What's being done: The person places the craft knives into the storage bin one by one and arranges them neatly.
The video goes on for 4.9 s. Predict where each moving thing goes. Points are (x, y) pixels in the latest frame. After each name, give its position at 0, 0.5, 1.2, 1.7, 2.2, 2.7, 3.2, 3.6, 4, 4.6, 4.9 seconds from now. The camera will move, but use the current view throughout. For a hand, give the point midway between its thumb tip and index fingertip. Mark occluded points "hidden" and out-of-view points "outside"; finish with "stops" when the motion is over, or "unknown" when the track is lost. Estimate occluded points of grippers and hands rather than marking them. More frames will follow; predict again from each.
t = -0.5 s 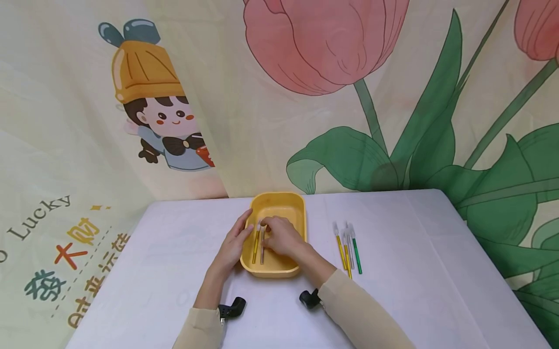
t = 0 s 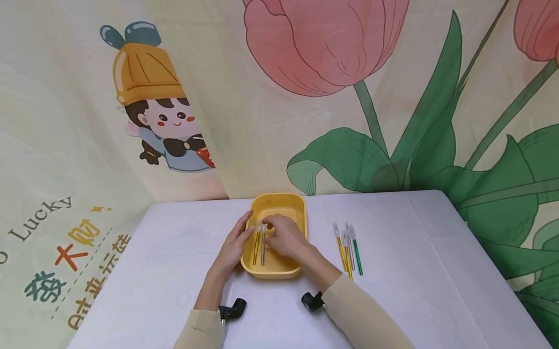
right hand: (250, 231) (257, 226) (267, 223) (275, 219) (285, 215) (299, 209) (308, 209) (316, 208) (320, 211) (331, 220) (334, 220)

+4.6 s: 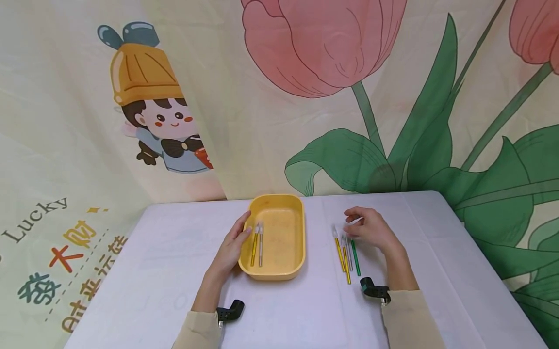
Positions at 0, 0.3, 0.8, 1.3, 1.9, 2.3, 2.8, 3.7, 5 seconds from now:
green craft knife: (355, 252) (355, 252) (355, 252) (355, 252) (358, 249) (362, 243) (363, 243) (365, 239) (353, 220)
right hand: (329, 220) (332, 221) (335, 228) (335, 236) (337, 238) (339, 233) (340, 235) (342, 230) (331, 214)

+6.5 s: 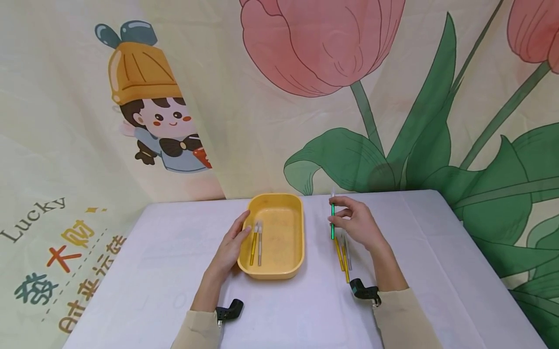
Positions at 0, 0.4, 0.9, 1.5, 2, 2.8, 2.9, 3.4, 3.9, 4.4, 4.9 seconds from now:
green craft knife: (333, 215) (319, 215) (310, 216) (302, 219) (299, 221) (288, 227) (286, 228) (276, 231) (273, 233) (267, 237) (266, 239)
right hand: (312, 208) (301, 209) (291, 211) (284, 214) (281, 216) (270, 222) (268, 223) (258, 226) (255, 228) (250, 231) (248, 232)

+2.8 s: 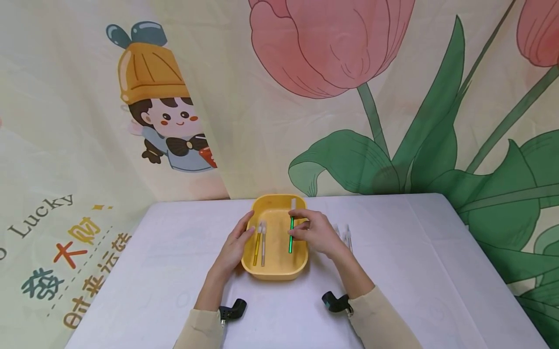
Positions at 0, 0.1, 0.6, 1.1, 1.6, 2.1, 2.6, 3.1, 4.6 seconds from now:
green craft knife: (292, 228) (290, 229) (280, 232) (277, 234) (271, 238) (270, 239) (269, 241) (267, 243) (267, 247)
right hand: (274, 222) (272, 223) (262, 226) (259, 228) (254, 231) (252, 232) (251, 234) (249, 236) (248, 240)

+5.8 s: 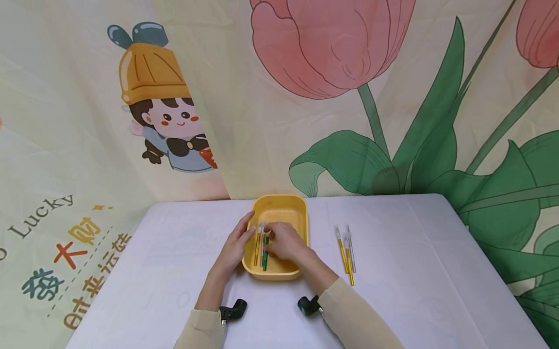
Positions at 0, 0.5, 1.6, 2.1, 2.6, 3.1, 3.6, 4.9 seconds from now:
right hand: (250, 239) (249, 230) (255, 226) (255, 226) (262, 222) (275, 216) (284, 214) (307, 208)

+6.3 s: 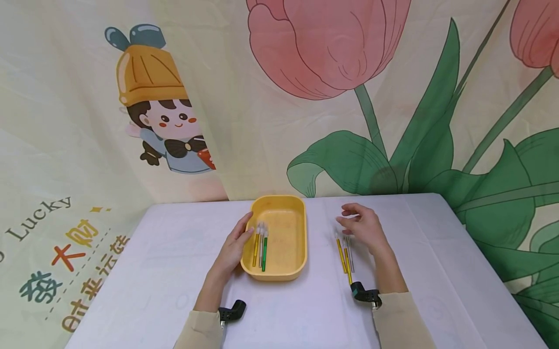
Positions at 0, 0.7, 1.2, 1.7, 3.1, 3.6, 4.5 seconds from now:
silver craft knife: (350, 251) (350, 251) (350, 251) (350, 250) (358, 250) (362, 249) (365, 240)
right hand: (323, 212) (328, 222) (330, 230) (328, 233) (333, 234) (336, 232) (338, 225)

